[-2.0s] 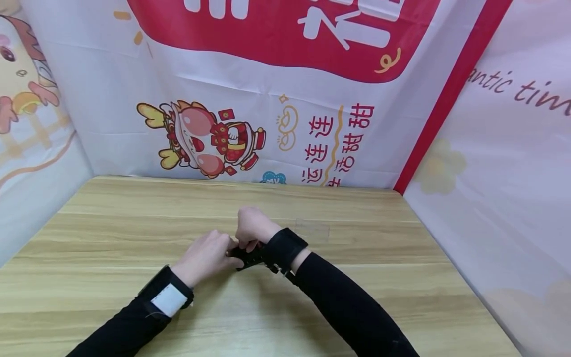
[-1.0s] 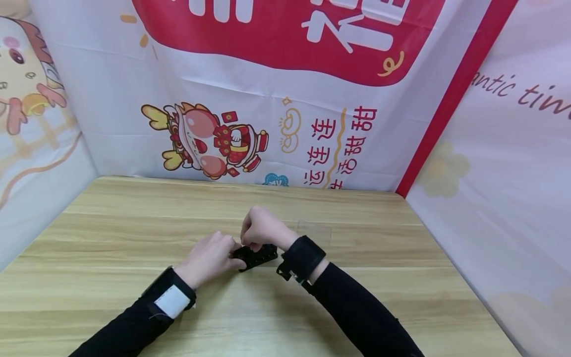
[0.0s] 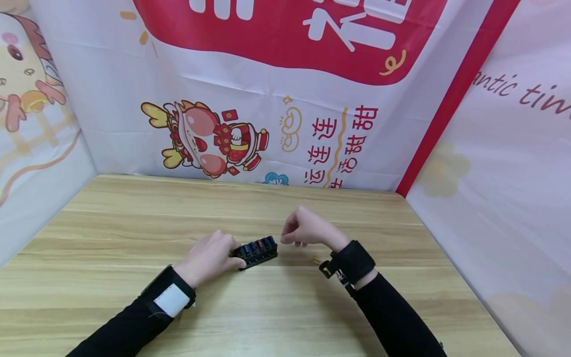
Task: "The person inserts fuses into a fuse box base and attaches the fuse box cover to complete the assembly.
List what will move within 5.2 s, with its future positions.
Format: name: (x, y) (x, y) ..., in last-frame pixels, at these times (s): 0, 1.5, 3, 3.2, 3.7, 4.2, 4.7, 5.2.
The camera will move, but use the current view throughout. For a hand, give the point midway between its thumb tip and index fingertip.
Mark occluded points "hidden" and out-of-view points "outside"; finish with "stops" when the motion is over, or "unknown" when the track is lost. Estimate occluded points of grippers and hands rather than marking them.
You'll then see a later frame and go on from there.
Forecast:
small orange blade fuse: (317, 261) hidden hidden hidden hidden (307, 242) (291, 239) hidden
right hand: (279, 240) (310, 259) (307, 259) (307, 259) (310, 253) (304, 244) (289, 240) (263, 241)

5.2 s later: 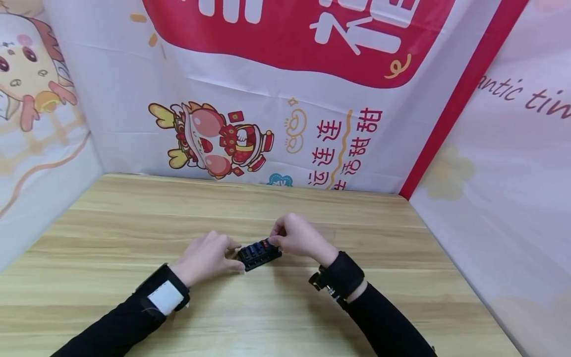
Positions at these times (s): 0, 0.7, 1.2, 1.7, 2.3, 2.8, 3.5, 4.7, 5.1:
right hand: (267, 241) (248, 242) (243, 250) (242, 248) (240, 249) (240, 250) (235, 249) (231, 250) (230, 251)

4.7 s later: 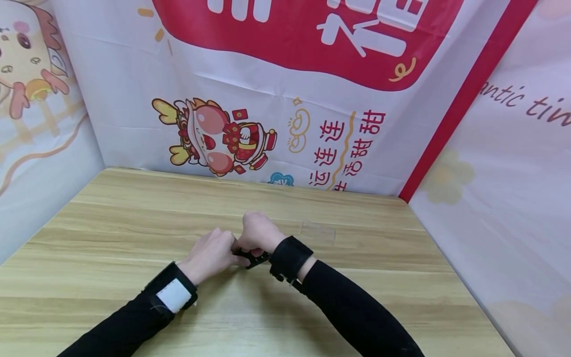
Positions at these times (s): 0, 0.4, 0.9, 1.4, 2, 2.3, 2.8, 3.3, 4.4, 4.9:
clear plastic fuse box cover: (319, 233) (319, 233) (319, 233) (319, 233) (319, 233) (319, 233) (317, 230) (314, 231) (268, 232) (264, 237)
left hand: (240, 260) (240, 260) (239, 261) (242, 260) (245, 259) (244, 259) (242, 262) (243, 258) (254, 236) (251, 242)
right hand: (237, 247) (236, 248) (236, 247) (244, 243) (297, 227) (322, 230) (323, 232) (318, 231) (273, 228) (269, 231)

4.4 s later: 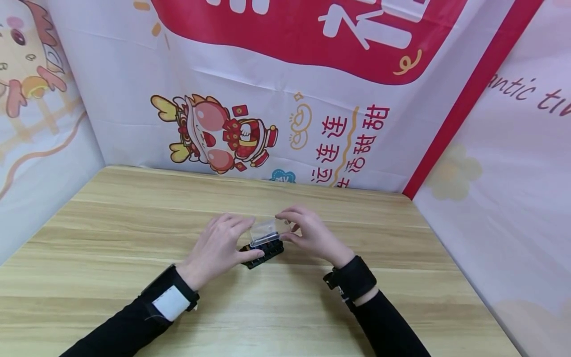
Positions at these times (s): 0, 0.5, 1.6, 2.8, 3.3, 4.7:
clear plastic fuse box cover: (269, 231) (265, 236) (263, 243) stops
left hand: (255, 235) (252, 242) (250, 249) (249, 252) stops
right hand: (274, 227) (270, 230) (269, 235) stops

